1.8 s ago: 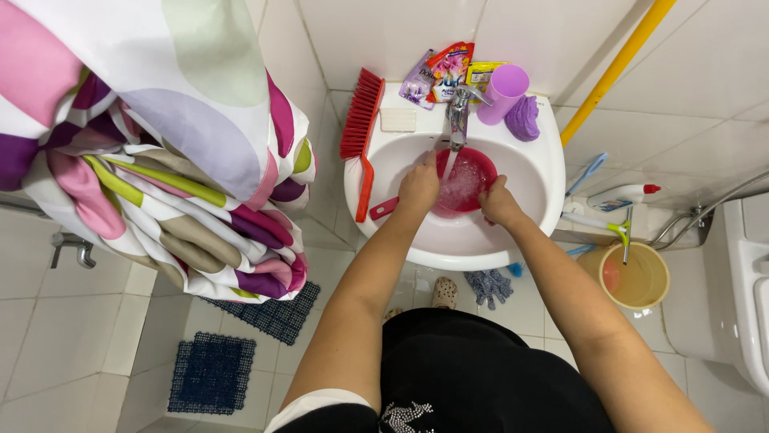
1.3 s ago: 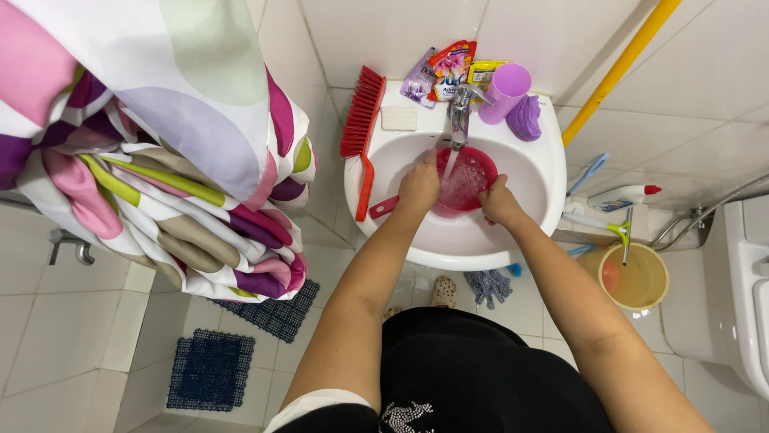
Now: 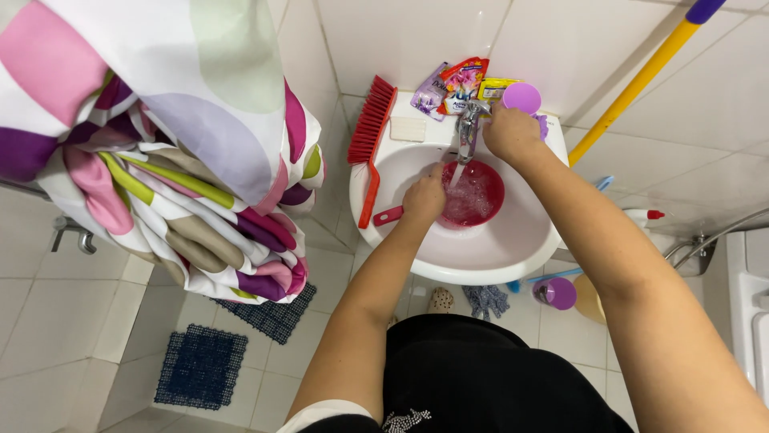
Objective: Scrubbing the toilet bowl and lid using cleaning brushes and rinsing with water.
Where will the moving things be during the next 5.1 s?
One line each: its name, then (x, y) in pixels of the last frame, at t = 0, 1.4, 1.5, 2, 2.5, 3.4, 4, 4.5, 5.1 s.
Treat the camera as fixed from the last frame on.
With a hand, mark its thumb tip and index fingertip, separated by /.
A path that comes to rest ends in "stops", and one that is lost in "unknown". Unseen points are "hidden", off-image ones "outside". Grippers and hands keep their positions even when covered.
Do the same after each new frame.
red plastic water dipper: (466, 196) (466, 193) (466, 184) (458, 204) (472, 203) (504, 204) (583, 289) (593, 342) (568, 344)
left hand: (436, 184)/(440, 164) (457, 199)/(465, 180) (468, 202)/(472, 196) (485, 191)/(476, 202) (464, 200)/(462, 188) (474, 209)/(471, 207) (544, 287)/(542, 278) (549, 343)/(540, 342) (390, 200)/(377, 168)
right hand: (488, 124)/(496, 115) (475, 202)/(473, 189) (462, 211)/(465, 200) (513, 185)/(509, 178) (522, 159)/(534, 132) (522, 220)/(546, 201) (560, 300)/(524, 299) (555, 342)/(544, 328) (544, 358)/(531, 360)

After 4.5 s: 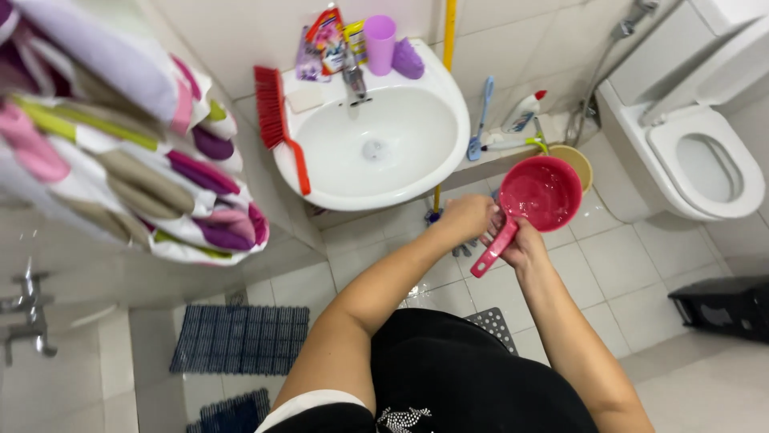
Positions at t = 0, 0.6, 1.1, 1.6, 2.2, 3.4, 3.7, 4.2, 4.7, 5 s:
red plastic water dipper: (538, 197) (520, 210) (623, 226) (764, 251) outside outside outside outside outside outside
red scrub brush: (278, 123) (278, 121) (520, 109) (736, 176) (724, 158) (706, 142) (731, 174) outside (754, 127) (739, 120)
left hand: (496, 209)/(491, 215) (310, 165)/(284, 142) (503, 169)/(492, 136) (717, 206)/(713, 176) (723, 164)/(714, 171) (708, 152)/(694, 145) (728, 178)/(713, 175) outside (761, 142)/(744, 136) (746, 138)/(734, 127)
right hand: (512, 216)/(498, 209) (509, 232)/(499, 239) (613, 244)/(595, 254) (752, 266)/(731, 273) outside outside outside outside outside outside

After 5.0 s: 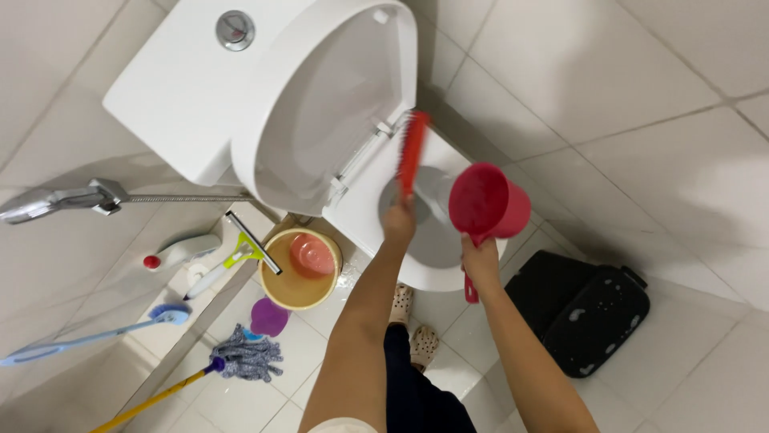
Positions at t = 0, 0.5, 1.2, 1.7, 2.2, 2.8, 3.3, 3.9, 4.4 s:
red plastic water dipper: (487, 206) (463, 164) (505, 229) (528, 228) (541, 230) (543, 213) (427, 28) (389, 66) (361, 52)
red scrub brush: (411, 156) (391, 165) (428, 237) (459, 249) (415, 238) (342, 293) (302, 244) (272, 188) (319, 132)
white toilet seat: (423, 212) (423, 212) (423, 212) (423, 212) (426, 181) (390, 210) (290, 133) (247, 130) (247, 130)
left hand: (414, 200)/(402, 181) (383, 198)/(371, 182) (410, 261)/(403, 244) (443, 289)/(430, 270) (414, 285)/(408, 279) (342, 356)/(335, 344) (296, 306)/(289, 295) (276, 255)/(266, 237) (323, 166)/(305, 149)
right hand: (464, 233)/(467, 238) (446, 189)/(447, 199) (480, 259)/(483, 263) (491, 247)/(494, 242) (497, 231)/(501, 224) (479, 225)/(483, 211) (360, 74)/(370, 62) (374, 110)/(374, 120) (354, 110)/(363, 120)

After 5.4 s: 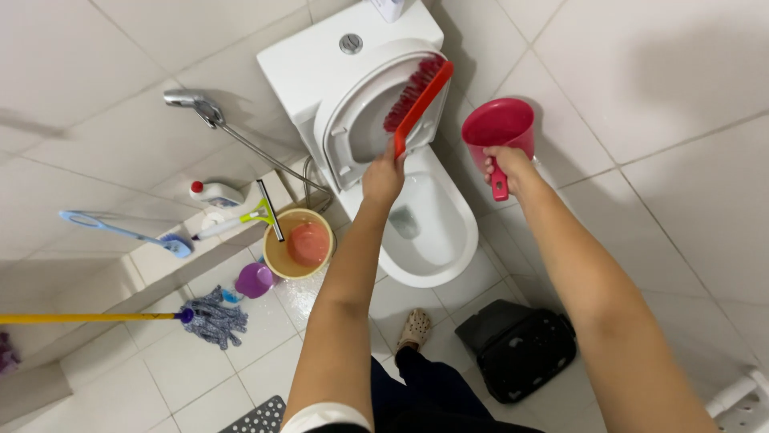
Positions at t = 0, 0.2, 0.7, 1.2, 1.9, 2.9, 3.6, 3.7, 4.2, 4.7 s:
red plastic water dipper: (497, 132) (488, 146) (466, 173) (415, 167) (452, 232) (530, 276) (467, 300) (437, 289) (393, 245) (394, 278)
red scrub brush: (418, 103) (412, 129) (380, 170) (355, 188) (362, 229) (482, 242) (397, 271) (364, 242) (340, 250) (278, 286)
left hand: (403, 155)/(391, 135) (405, 157)/(395, 150) (371, 194)/(363, 188) (339, 226)/(332, 206) (353, 262)/(345, 244) (453, 258)/(449, 239) (371, 297)/(373, 282) (343, 270)/(343, 258) (321, 278)/(318, 258) (268, 331)/(266, 305)
right hand: (486, 150)/(485, 154) (475, 168)/(475, 173) (452, 200)/(453, 204) (399, 201)/(400, 204) (440, 253)/(440, 259) (506, 295)/(504, 306) (437, 316)/(438, 324) (409, 311)/(412, 317) (359, 277)/(372, 270) (386, 300)/(386, 307)

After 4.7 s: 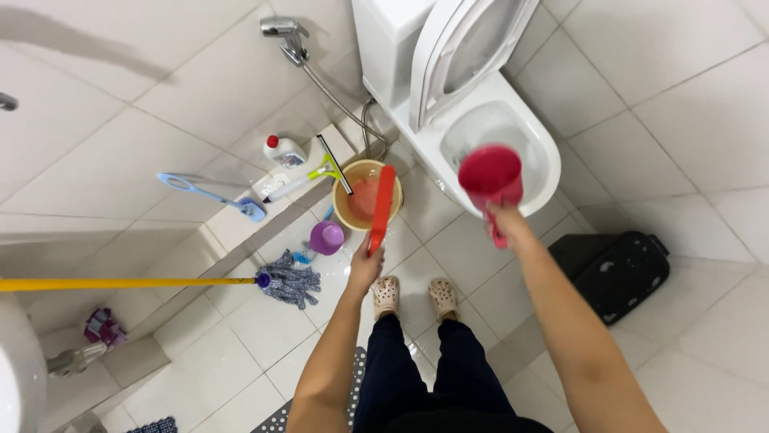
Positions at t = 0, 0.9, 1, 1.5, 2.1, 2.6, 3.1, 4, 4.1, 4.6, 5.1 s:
red plastic water dipper: (491, 179) (568, 190) (530, 204) (316, 277) outside outside outside outside outside outside outside
red scrub brush: (382, 207) (394, 253) (320, 334) outside outside outside outside outside outside outside outside
left hand: (382, 248)/(372, 229) (398, 291)/(377, 274) (335, 349)/(330, 349) outside outside outside outside outside outside outside outside
right hand: (488, 201)/(487, 208) (554, 235)/(553, 215) (529, 248)/(524, 235) (362, 303)/(354, 283) outside outside outside outside outside outside outside

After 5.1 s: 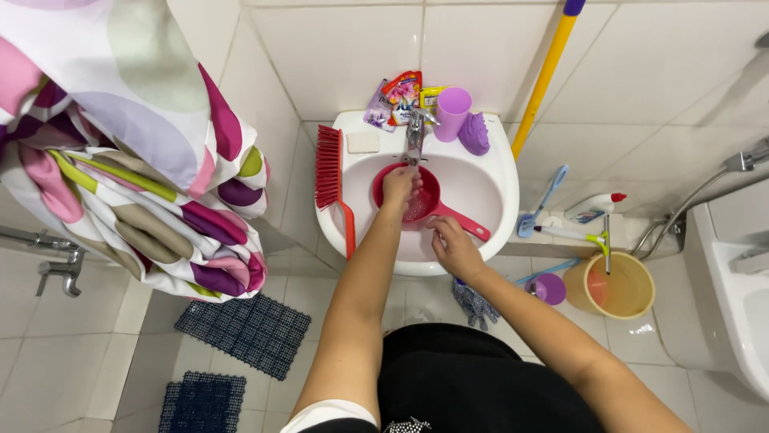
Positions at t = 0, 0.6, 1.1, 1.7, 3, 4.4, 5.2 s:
left hand: (415, 168)/(418, 170) (407, 202)/(411, 194) (393, 212)/(378, 189) (389, 206)/(383, 187) (437, 198)/(444, 194) (451, 193)/(456, 199) (424, 169)/(416, 178)
right hand: (434, 236)/(429, 225) (434, 224)/(435, 212) (351, 162)/(367, 136) (379, 154)/(363, 138) (408, 179)/(401, 181) (417, 178)/(405, 187) (387, 198)/(422, 180)

